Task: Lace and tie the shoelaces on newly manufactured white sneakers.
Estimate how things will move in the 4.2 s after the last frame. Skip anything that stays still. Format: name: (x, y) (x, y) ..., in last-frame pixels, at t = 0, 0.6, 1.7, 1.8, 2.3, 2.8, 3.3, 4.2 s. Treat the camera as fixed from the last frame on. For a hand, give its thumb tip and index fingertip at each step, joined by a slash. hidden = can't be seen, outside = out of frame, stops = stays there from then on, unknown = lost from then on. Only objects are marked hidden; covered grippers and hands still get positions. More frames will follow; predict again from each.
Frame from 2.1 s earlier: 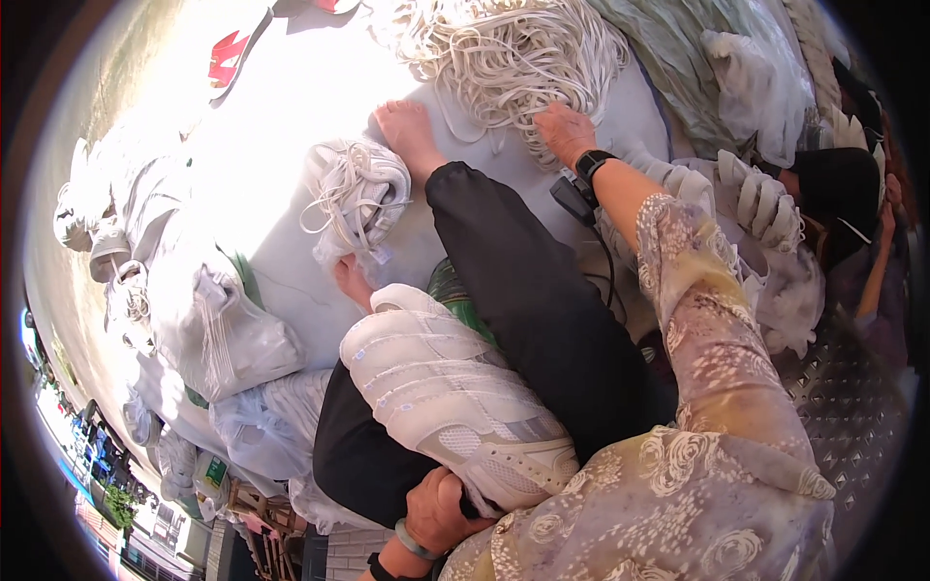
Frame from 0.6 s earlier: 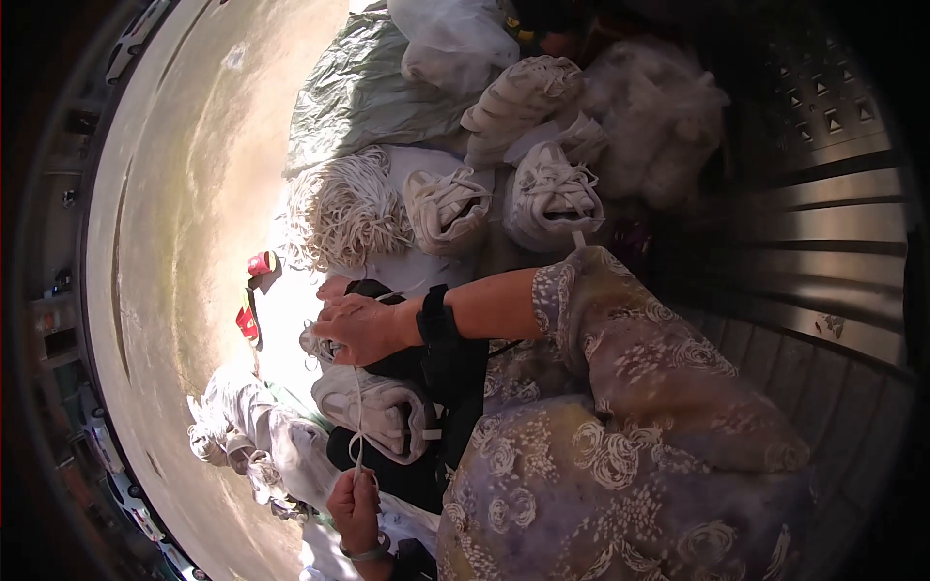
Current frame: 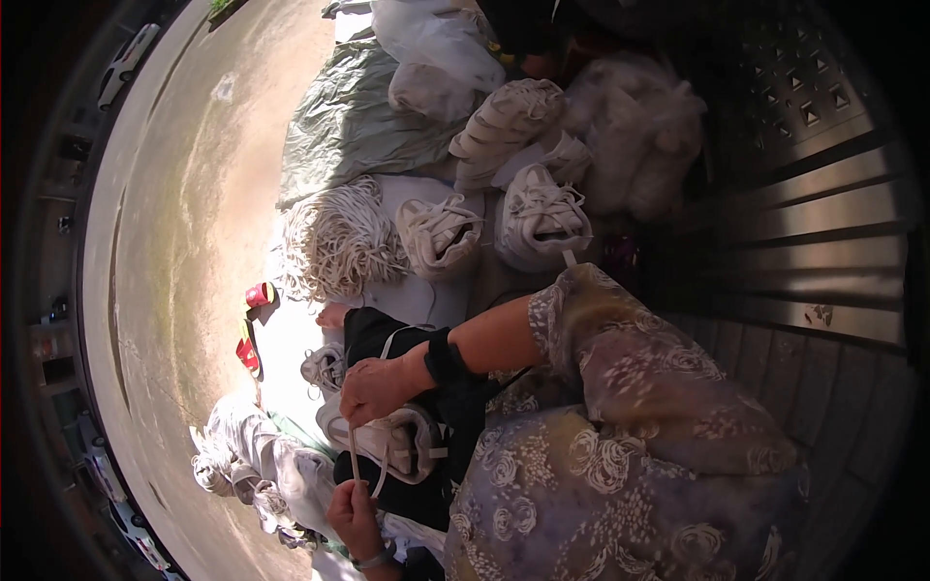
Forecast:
flat white shoelace: (353, 453) (346, 439) (385, 362) (386, 358) (380, 362) (370, 377) (384, 377) (386, 376)
stack of white sneaker uppers: (387, 436) (387, 436) (387, 436) (387, 436) (387, 436) (325, 484) (349, 483) (346, 463)
left hand: (358, 484)/(364, 488) (357, 493)/(362, 497) (366, 461)/(367, 460) (365, 462)/(365, 463) (377, 450)/(375, 445) (401, 455)/(371, 453) (429, 457)/(382, 454) (400, 450)/(360, 445)
right hand: (354, 428)/(357, 418) (347, 393)/(353, 388) (371, 489)/(365, 468) (369, 484)/(367, 459) (378, 451)/(371, 446) (381, 443)/(382, 438) (409, 441)/(409, 436) (388, 439)/(393, 431)

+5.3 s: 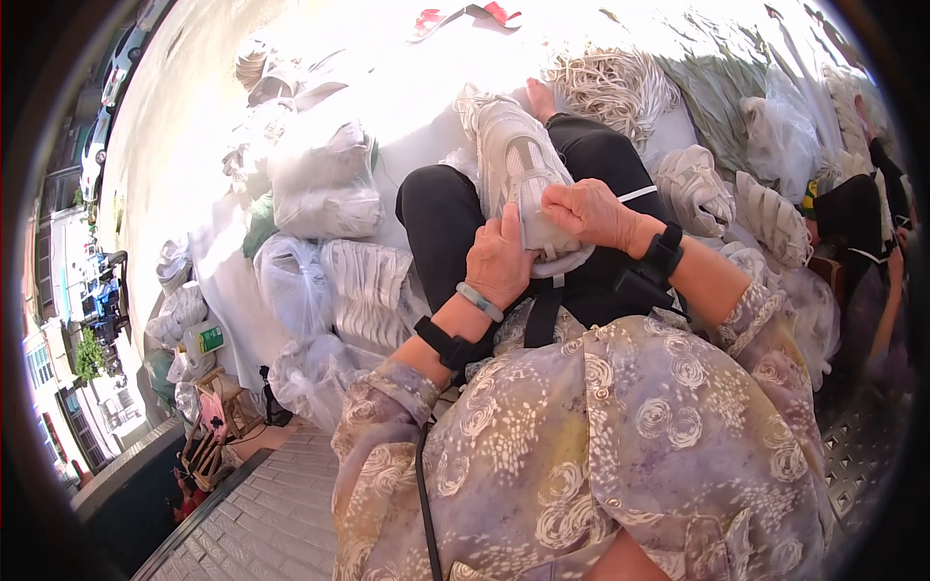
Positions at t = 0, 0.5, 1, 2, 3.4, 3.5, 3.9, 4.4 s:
flat white shoelace: (635, 193) (570, 208) (564, 224) (637, 205) (520, 179) (577, 134) (512, 113) (461, 136)
stack of white sneaker uppers: (525, 177) (541, 178) (540, 196) stops
left hand: (532, 255)/(511, 206) (551, 255)/(536, 210) (551, 217)/(560, 226) (548, 223)/(553, 232) (488, 120)/(518, 141) (509, 129)/(538, 157) (318, 169)/(332, 182) (327, 186)/(336, 196)
right hand: (550, 209)/(554, 210) (586, 213)/(585, 215) (580, 222)/(573, 218) (565, 233)/(562, 236) (502, 172)/(499, 191) (551, 91)/(530, 118) (698, 40)/(673, 37) (559, 76)/(545, 77)

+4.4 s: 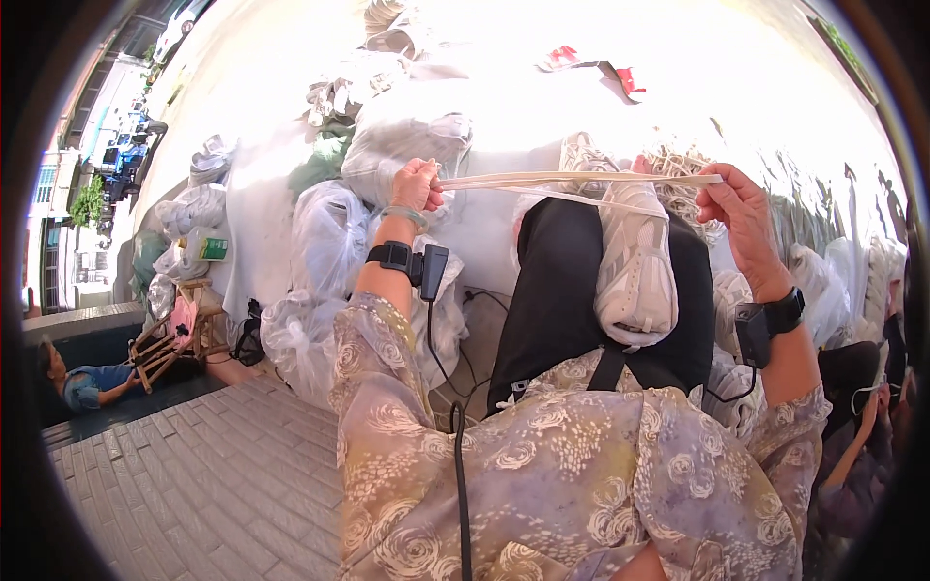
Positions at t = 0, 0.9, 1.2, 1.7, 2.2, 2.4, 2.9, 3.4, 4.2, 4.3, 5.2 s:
flat white shoelace: (574, 177) (483, 285) (475, 231) stops
flat white shoelace: hidden hidden hidden hidden hidden (718, 238) (720, 233) (751, 197) (698, 274) stops
left hand: (432, 159)/(435, 174) (476, 287)/(471, 290) (456, 224)/(452, 227) (511, 225)/(509, 224) (550, 268)/(528, 212) (545, 269)/(513, 217) (555, 266)/(523, 216) (579, 251)/(568, 203) (648, 305)/(643, 301) (661, 309)/(656, 304) (611, 306)/(605, 303)
right hand: (715, 180)/(700, 174) (703, 205)/(691, 208) (728, 231)/(718, 231) (742, 255)/(738, 256) (714, 246)/(710, 247) (712, 239)/(709, 240) (713, 237)/(713, 241) (767, 235)/(765, 236) (789, 248)/(788, 236) (766, 249)/(765, 231) (779, 247)/(779, 259)

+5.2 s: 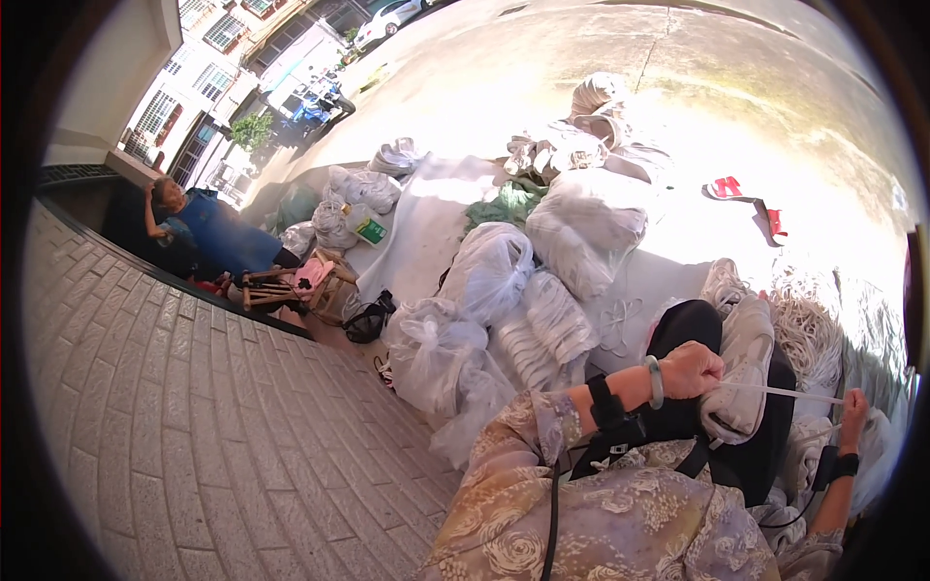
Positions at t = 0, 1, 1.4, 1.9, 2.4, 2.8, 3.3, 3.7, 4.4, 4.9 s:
flat white shoelace: (782, 392) (798, 406) (796, 401) (795, 391) (794, 390) (745, 366) (792, 381) stops
left hand: (714, 386)/(710, 383) (741, 413)/(740, 409) (737, 403)/(738, 399) (731, 367)/(733, 354) (732, 368)/(730, 356) (733, 369)/(732, 352) (733, 369)/(734, 353) (737, 369)/(739, 357) (740, 372)/(745, 361) (745, 375)/(747, 367)
right hand: (848, 389)/(847, 400) (744, 416)/(741, 416) (746, 405)/(741, 400) (760, 374)/(757, 372) (758, 372)/(757, 375) (755, 373)/(757, 374) (751, 374)/(751, 376) (758, 365)/(758, 362) (747, 364)/(750, 358) (759, 361)/(758, 357)

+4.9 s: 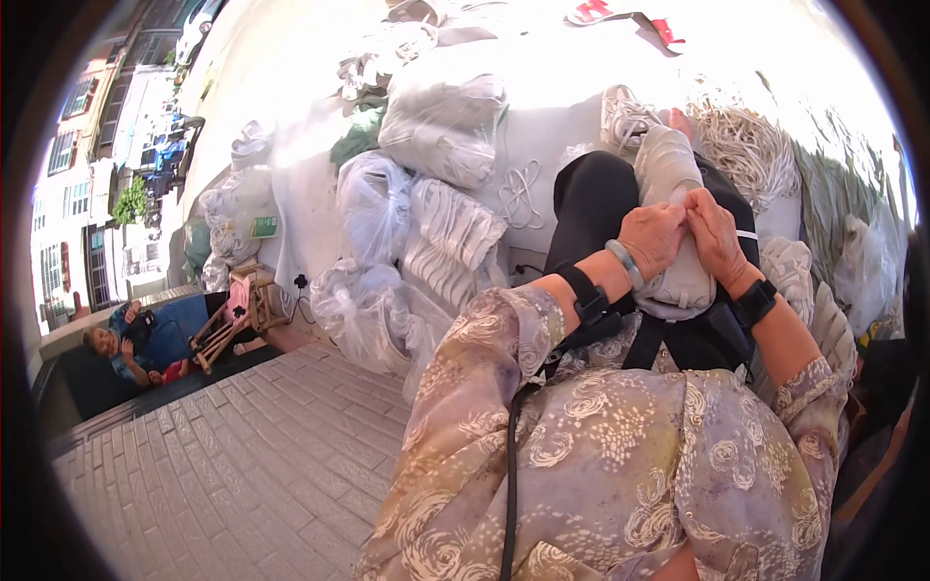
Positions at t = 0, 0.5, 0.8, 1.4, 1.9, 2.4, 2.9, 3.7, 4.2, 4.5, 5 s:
flat white shoelace: (744, 234) (694, 205) (592, 207) (679, 218) (712, 225) (677, 249) (655, 276) (660, 274) (661, 216) (657, 195) (656, 203)
left hand: (680, 229)/(679, 219) (655, 220)/(657, 208) (419, 211)/(414, 211) (629, 220)/(631, 218) (389, 103)/(390, 99) (268, 88)/(269, 87) (151, 133)/(152, 128) (138, 144)/(139, 141) (430, 221)/(428, 238) (601, 222)/(587, 250) (633, 223)/(636, 235)
right hand: (693, 211)/(689, 205) (699, 211)/(698, 201) (708, 228)/(714, 210) (736, 245)/(735, 230) (844, 269)/(845, 259) outside outside (751, 97)/(744, 83) (770, 193)/(764, 185) (754, 214)/(749, 208) (728, 211)/(722, 212)

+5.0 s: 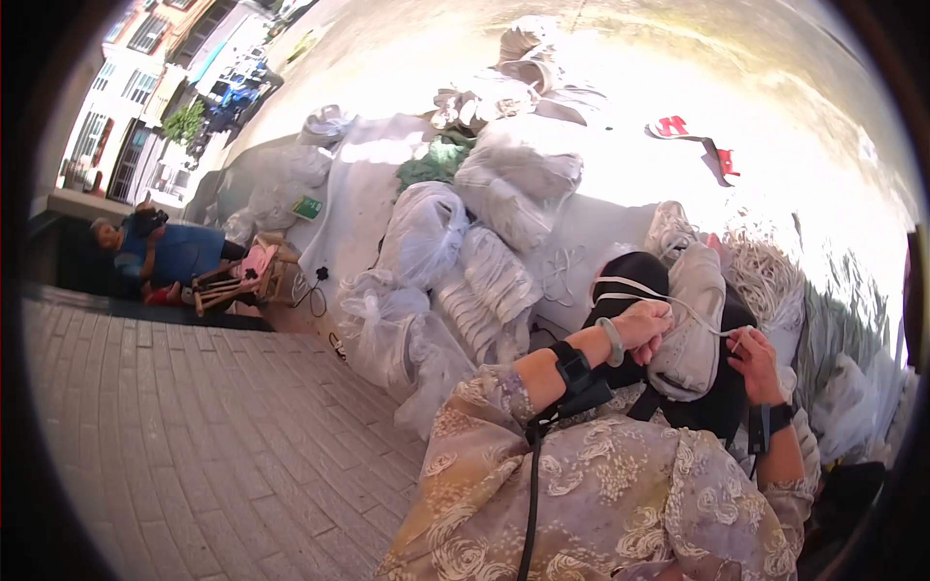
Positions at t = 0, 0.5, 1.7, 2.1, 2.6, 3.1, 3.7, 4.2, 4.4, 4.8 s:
flat white shoelace: (690, 311) (709, 331) (702, 323) (702, 321) (691, 315) stops
left hand: (670, 321)/(668, 331) (696, 351)/(701, 344) (679, 296)/(679, 308) (654, 258)/(658, 266) (680, 297)/(670, 300) (686, 303)/(680, 293) (691, 313)/(679, 298) (689, 347)/(688, 316) (681, 333)/(678, 318) (686, 324)/(681, 320)
right hand: (744, 332)/(739, 332) (734, 346)/(731, 349) (715, 326)/(717, 327) (725, 335)/(732, 338) (690, 351)/(698, 341) (693, 348)/(701, 334) (700, 346)/(703, 326) (708, 339)/(705, 328) (705, 337)/(702, 327) (701, 330)/(701, 326)

